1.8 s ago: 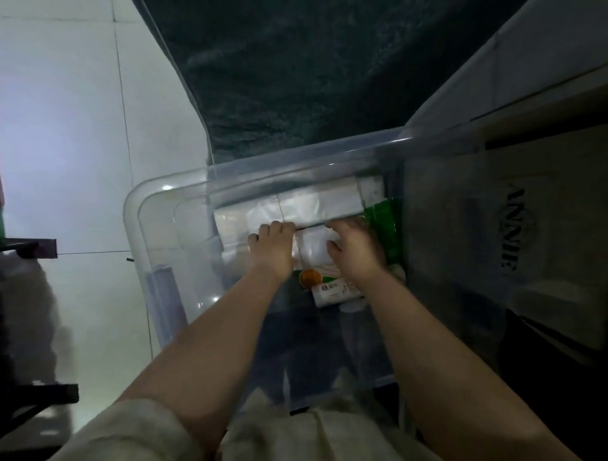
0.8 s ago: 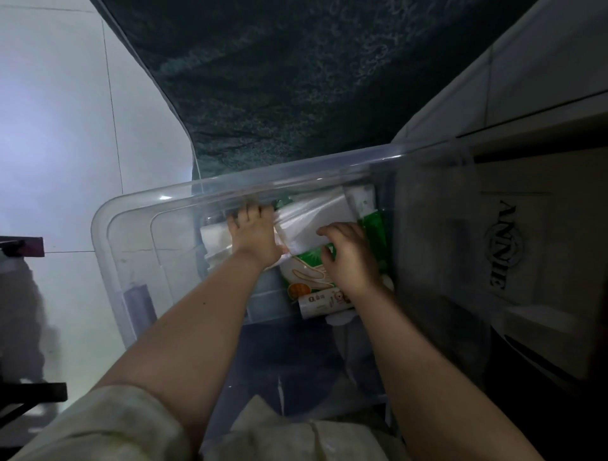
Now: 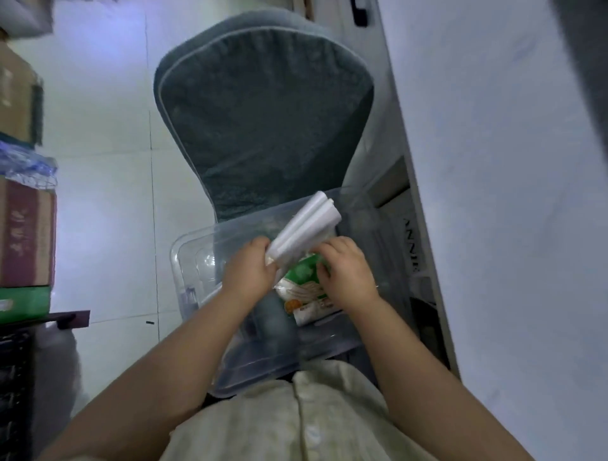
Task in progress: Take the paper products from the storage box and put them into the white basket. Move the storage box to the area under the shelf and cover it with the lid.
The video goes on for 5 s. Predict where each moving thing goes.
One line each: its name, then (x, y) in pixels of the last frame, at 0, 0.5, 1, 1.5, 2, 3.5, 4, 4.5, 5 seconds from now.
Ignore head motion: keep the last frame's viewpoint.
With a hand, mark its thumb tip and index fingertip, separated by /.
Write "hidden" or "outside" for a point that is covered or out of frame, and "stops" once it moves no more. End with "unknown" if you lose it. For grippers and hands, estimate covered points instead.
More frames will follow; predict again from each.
bundle of white paper products: (277, 253) (314, 324) outside hidden outside outside stops
left hand: (280, 260)/(271, 247) (311, 331)/(312, 318) outside unknown
right hand: (325, 268)/(316, 254) (353, 421)/(354, 386) outside unknown

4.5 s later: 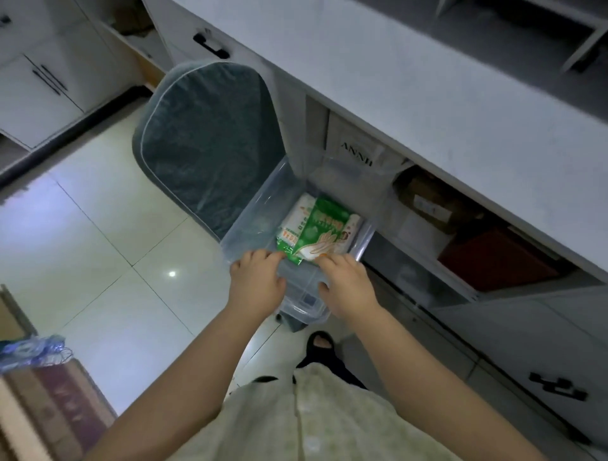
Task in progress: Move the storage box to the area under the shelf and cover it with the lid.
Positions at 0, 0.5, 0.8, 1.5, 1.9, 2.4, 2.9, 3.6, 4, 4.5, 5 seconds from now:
clear plastic storage box: (309, 233) (309, 233) (296, 228) (307, 254) (409, 396) outside hidden hidden outside outside outside
left hand: (280, 274)/(282, 252) (263, 240)/(278, 225) (240, 233)/(248, 201) (237, 255)/(266, 221) (326, 332)/(383, 316) outside unknown
right hand: (323, 283)/(316, 261) (303, 256)/(311, 235) (307, 297)/(344, 288) (318, 342)/(349, 320) outside outside unknown

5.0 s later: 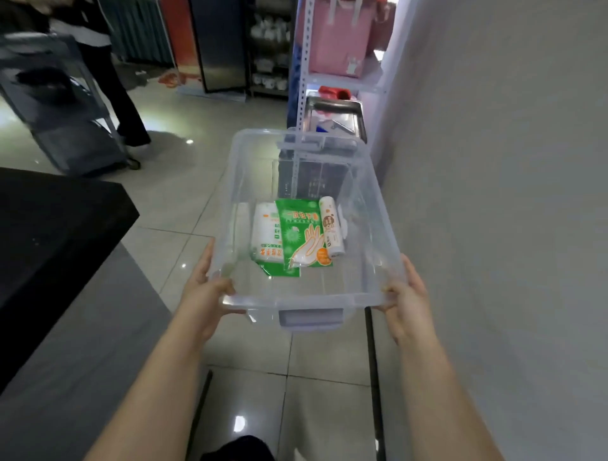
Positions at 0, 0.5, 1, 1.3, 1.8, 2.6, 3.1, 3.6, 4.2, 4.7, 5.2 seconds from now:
clear plastic storage box: (304, 228) (264, 137) (229, 91) (213, 70) (220, 68) (258, 76) (256, 80) (266, 90) (288, 105) (292, 117) (299, 120)
left hand: (234, 284)/(220, 238) (223, 169)/(211, 145) (204, 111)/(190, 97) (194, 87)/(182, 73) (195, 72)/(194, 64) (236, 68)/(241, 66) (242, 71)/(254, 69) (252, 80)/(266, 83) (277, 97)/(289, 99) (280, 107)/(281, 107) (292, 108)/(293, 110)
right hand: (382, 290)/(389, 255) (314, 154)/(320, 146) (271, 105)/(273, 100) (251, 85)/(254, 83) (244, 78)/(250, 79) (262, 88)/(270, 88) (242, 87)/(247, 93) (243, 93)/(250, 100) (269, 107)/(277, 112) (273, 123)/(281, 127) (286, 127)/(291, 131)

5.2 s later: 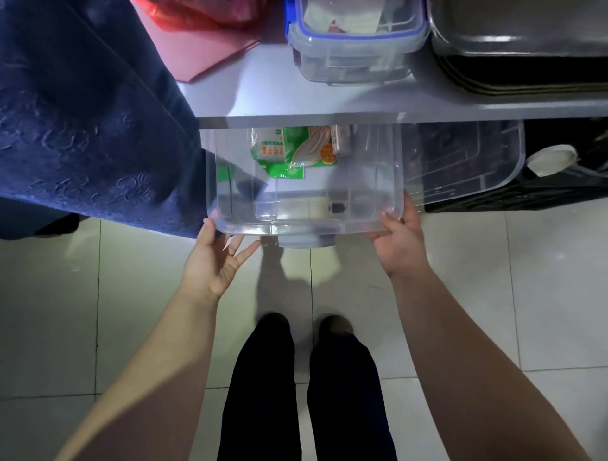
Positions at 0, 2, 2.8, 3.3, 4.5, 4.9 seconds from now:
clear plastic box lid: (454, 160) (410, 175) (423, 204) (395, 210) (314, 176) (309, 179)
left hand: (212, 217)/(225, 211) (456, 243)/(458, 180) (396, 273)/(400, 206) (306, 273)/(318, 212) (230, 226)/(226, 219) (224, 239)/(200, 232)
right hand: (378, 218)/(394, 193) (393, 238)/(391, 232) (442, 293)/(442, 270) (431, 309)/(442, 285) (393, 219)/(411, 199) (392, 218)/(412, 196)

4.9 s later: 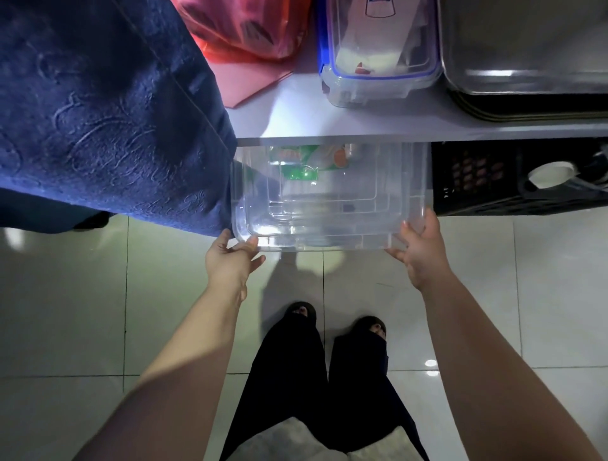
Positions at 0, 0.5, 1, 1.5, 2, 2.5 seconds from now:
left hand: (255, 240)/(232, 233) (245, 224)/(250, 225) (256, 218)/(267, 224) (317, 252)/(304, 239) (307, 232)/(316, 207) (322, 231)/(316, 212)
right hand: (404, 224)/(423, 204) (395, 223)/(394, 221) (408, 213)/(404, 217) (347, 242)/(388, 210) (350, 233)/(347, 204) (344, 230)/(348, 207)

